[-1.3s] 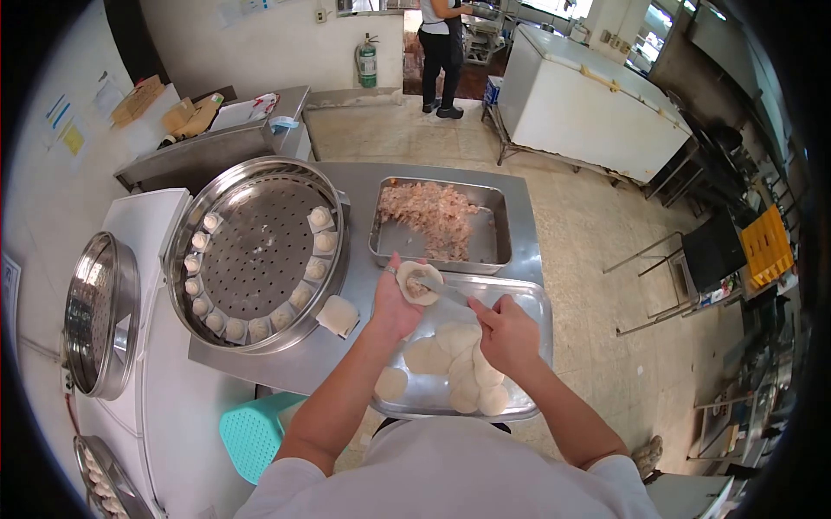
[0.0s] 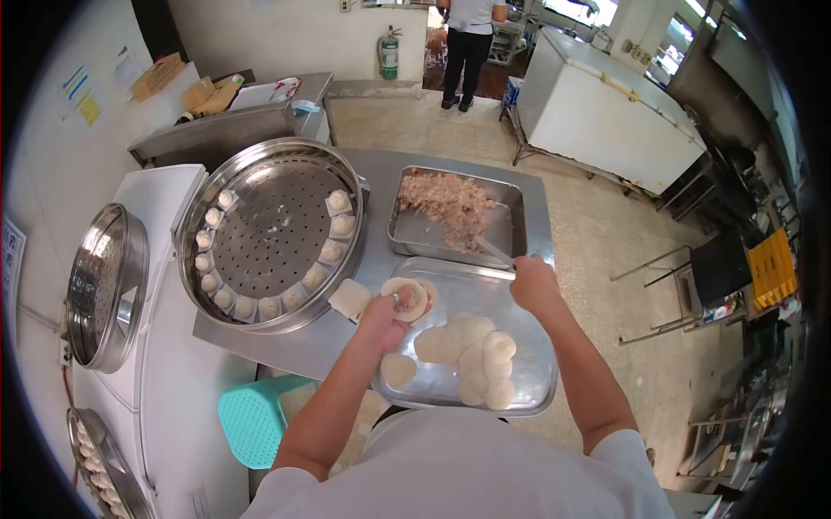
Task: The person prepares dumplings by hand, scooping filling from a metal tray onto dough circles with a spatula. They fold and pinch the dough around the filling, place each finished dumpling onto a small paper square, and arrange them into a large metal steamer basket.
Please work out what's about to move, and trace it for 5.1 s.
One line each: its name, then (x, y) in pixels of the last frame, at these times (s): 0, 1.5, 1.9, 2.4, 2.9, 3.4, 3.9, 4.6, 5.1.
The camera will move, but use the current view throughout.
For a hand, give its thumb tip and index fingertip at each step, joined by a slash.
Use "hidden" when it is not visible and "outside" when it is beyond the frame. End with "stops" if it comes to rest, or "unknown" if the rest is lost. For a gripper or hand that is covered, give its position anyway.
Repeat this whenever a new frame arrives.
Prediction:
dough wrapper with filling (dumpling): (405, 298) (480, 392) (495, 409) (442, 388) (354, 354) (394, 358) (421, 373) (415, 368) (411, 369)
left hand: (406, 288)/(414, 286) (485, 387)/(487, 381) (504, 406)/(503, 397) (445, 393)/(451, 379) (357, 355)/(363, 350) (401, 358)/(404, 351) (428, 372)/(433, 367) (424, 369)/(428, 368) (420, 371)/(423, 369)
right hand: (520, 277)/(520, 273) (495, 399)/(492, 409) (512, 416)/(508, 426) (460, 397)/(459, 407) (374, 365)/(378, 376) (412, 372)/(414, 377) (440, 378)/(441, 379) (435, 374)/(437, 373) (429, 373)/(432, 371)

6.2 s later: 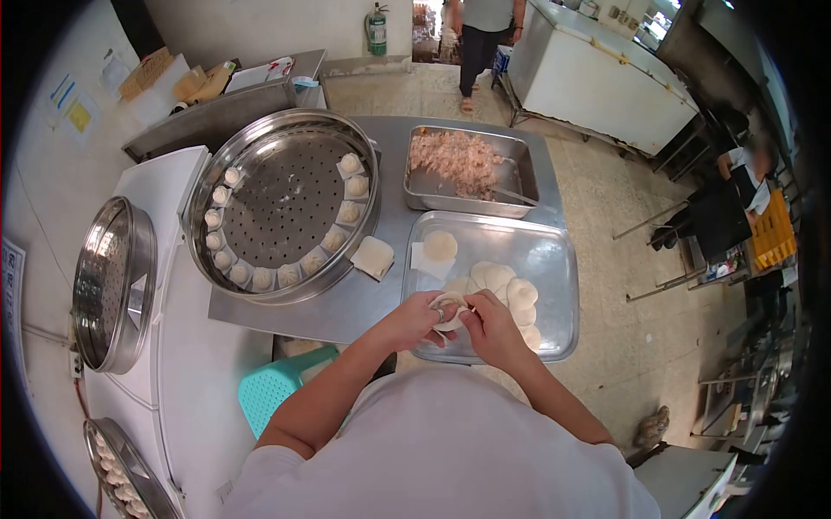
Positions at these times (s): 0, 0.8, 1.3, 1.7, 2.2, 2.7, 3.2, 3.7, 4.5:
dough wrapper with filling (dumpling): (448, 310) (449, 309) (452, 296) (441, 296) (444, 288) (445, 292) (446, 296) (445, 296) (433, 289)
left hand: (457, 309)/(462, 310) (453, 306)/(458, 308) (446, 281)/(455, 289) (421, 259)/(441, 279) (425, 258)/(447, 280) (427, 263)/(445, 283) (434, 260)/(451, 281) (432, 259)/(445, 279) (410, 240)/(443, 278)
right hand: (466, 314)/(465, 308) (467, 319)/(470, 316) (464, 303)/(464, 304) (447, 297)/(449, 296) (451, 295)/(451, 293) (455, 295)/(454, 294) (458, 299)/(459, 296) (455, 298)/(452, 292) (450, 292)/(448, 288)

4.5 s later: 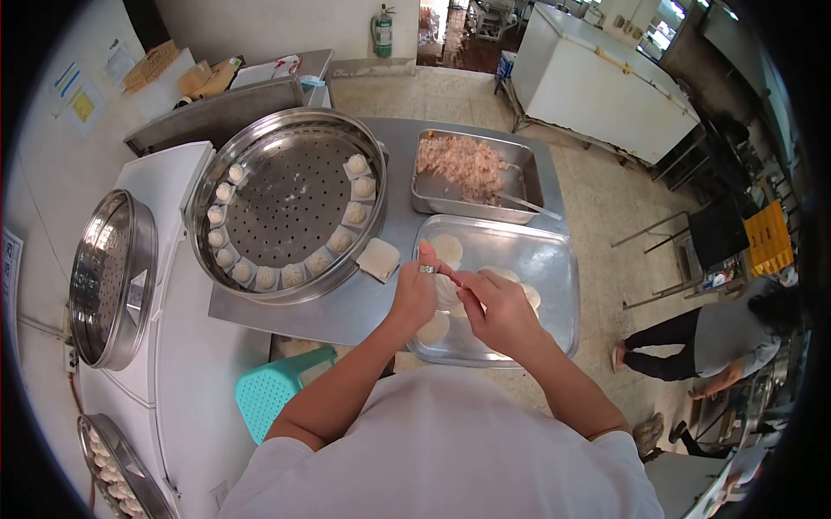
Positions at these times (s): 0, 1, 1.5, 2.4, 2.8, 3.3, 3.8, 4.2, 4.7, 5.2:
dough wrapper with filling (dumpling): (445, 292) (444, 306) (455, 315) (465, 317) (468, 319) (468, 318) (468, 317) (466, 314) (499, 312) (531, 324)
left hand: (423, 243)/(453, 282) (421, 247)/(451, 299) (432, 259)/(461, 304) (446, 263)/(477, 306) (453, 273)/(479, 309) (444, 266)/(478, 305) (443, 265)/(475, 304) (440, 255)/(476, 299) (470, 258)/(514, 290) (502, 270)/(541, 291)
right hand: (463, 295)/(461, 291) (463, 309)/(462, 306) (471, 327)/(469, 319) (486, 313)/(481, 309) (483, 310)/(478, 304) (480, 304)/(485, 306) (482, 313)/(483, 309) (507, 327)/(491, 309) (503, 328)/(517, 297) (540, 335)/(545, 307)

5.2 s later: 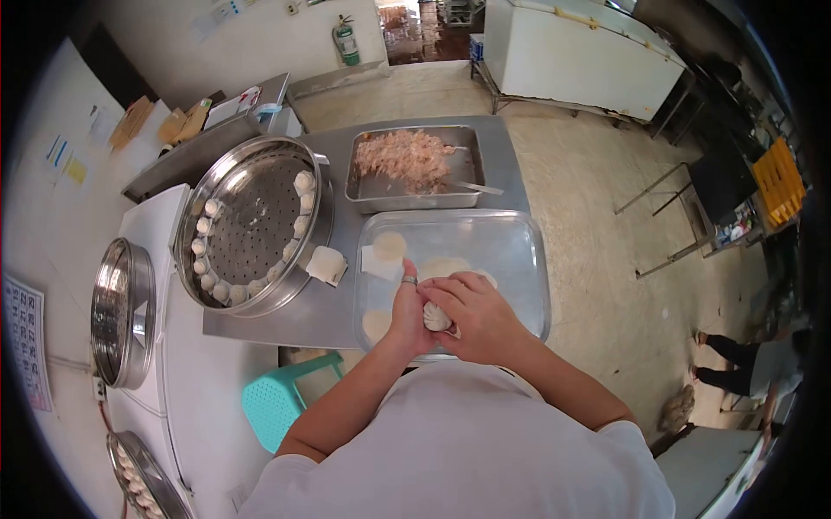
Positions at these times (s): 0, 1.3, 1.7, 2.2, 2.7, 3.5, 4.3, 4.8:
dough wrapper with filling (dumpling): (436, 315) (418, 275) (433, 297) (440, 297) (433, 293) (454, 285) (429, 235) (428, 238)
small white paper square: (382, 267) (382, 267) (384, 275) (378, 272) (374, 281) (435, 243) (425, 249) (428, 249)
left hand: (403, 260)/(459, 278) (350, 237)/(355, 242) (386, 267)/(367, 260) (373, 265)/(361, 255) (369, 281)/(365, 274) (425, 238)/(424, 226) (406, 262)/(416, 250) (408, 254)/(419, 233)
right hand: (441, 328)/(432, 297) (418, 274)/(414, 263) (429, 295)/(429, 285) (436, 294)/(435, 285) (429, 292)/(430, 282) (444, 290)/(452, 274) (429, 242)/(430, 224) (429, 248)/(427, 229)

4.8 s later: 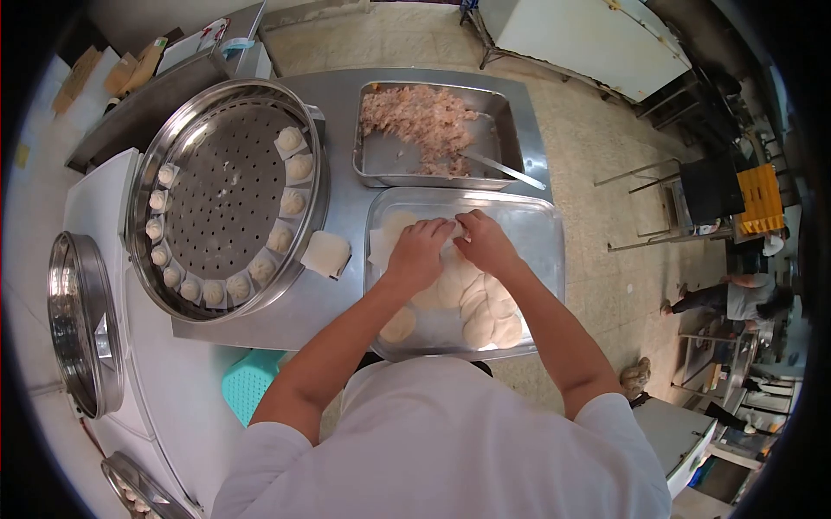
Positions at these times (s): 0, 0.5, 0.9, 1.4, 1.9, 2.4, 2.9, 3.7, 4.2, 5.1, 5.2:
dough wrapper with filling (dumpling): (458, 230) (456, 230) (453, 225) (335, 207) (251, 129) (264, 126) (266, 123) (264, 120) (270, 123) (240, 120) (240, 120)
small white paper square: (453, 240) (454, 243) (449, 238) (315, 222) (236, 142) (251, 133) (253, 129) (250, 127) (257, 128) (237, 126) (237, 126)
left hand: (436, 250)/(451, 225) (424, 251)/(436, 224) (390, 293)/(389, 268) (326, 327)/(318, 310) (230, 323)/(220, 308) (219, 287)/(211, 272) (228, 286)/(220, 271) stops
right hand: (459, 242)/(457, 218) (461, 245)/(459, 217) (459, 237)/(450, 213) (335, 207)/(329, 187) (252, 128)/(245, 119) (265, 123)/(262, 122) (268, 120)/(264, 119) (257, 105)/(264, 101) (271, 124)/(272, 116) (253, 94)/(265, 91) (270, 95)/(287, 93)

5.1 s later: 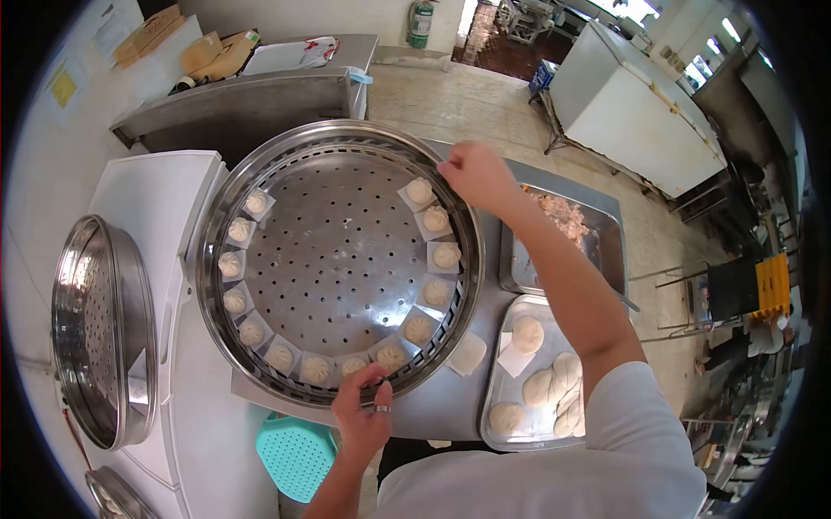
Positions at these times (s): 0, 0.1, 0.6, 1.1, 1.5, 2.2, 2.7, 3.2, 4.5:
flat dough circle: hidden hidden hidden hidden hidden (561, 367) (561, 367) (564, 368) (558, 403)
left hand: (385, 386)/(379, 370) (385, 386)/(378, 369) (386, 386)/(378, 369) (388, 386)/(381, 371) (384, 385)/(380, 368) (516, 410)/(522, 394) (609, 425)/(613, 410) (589, 425)/(587, 410) (583, 407)/(574, 400)
right hand: (445, 168)/(454, 169) (480, 185)/(492, 188) (417, 193)/(409, 178) (422, 193)/(409, 186) (419, 176)/(416, 167) (621, 385)/(621, 382) (599, 393)/(600, 378) (599, 375)/(596, 362) (597, 411)/(591, 404)

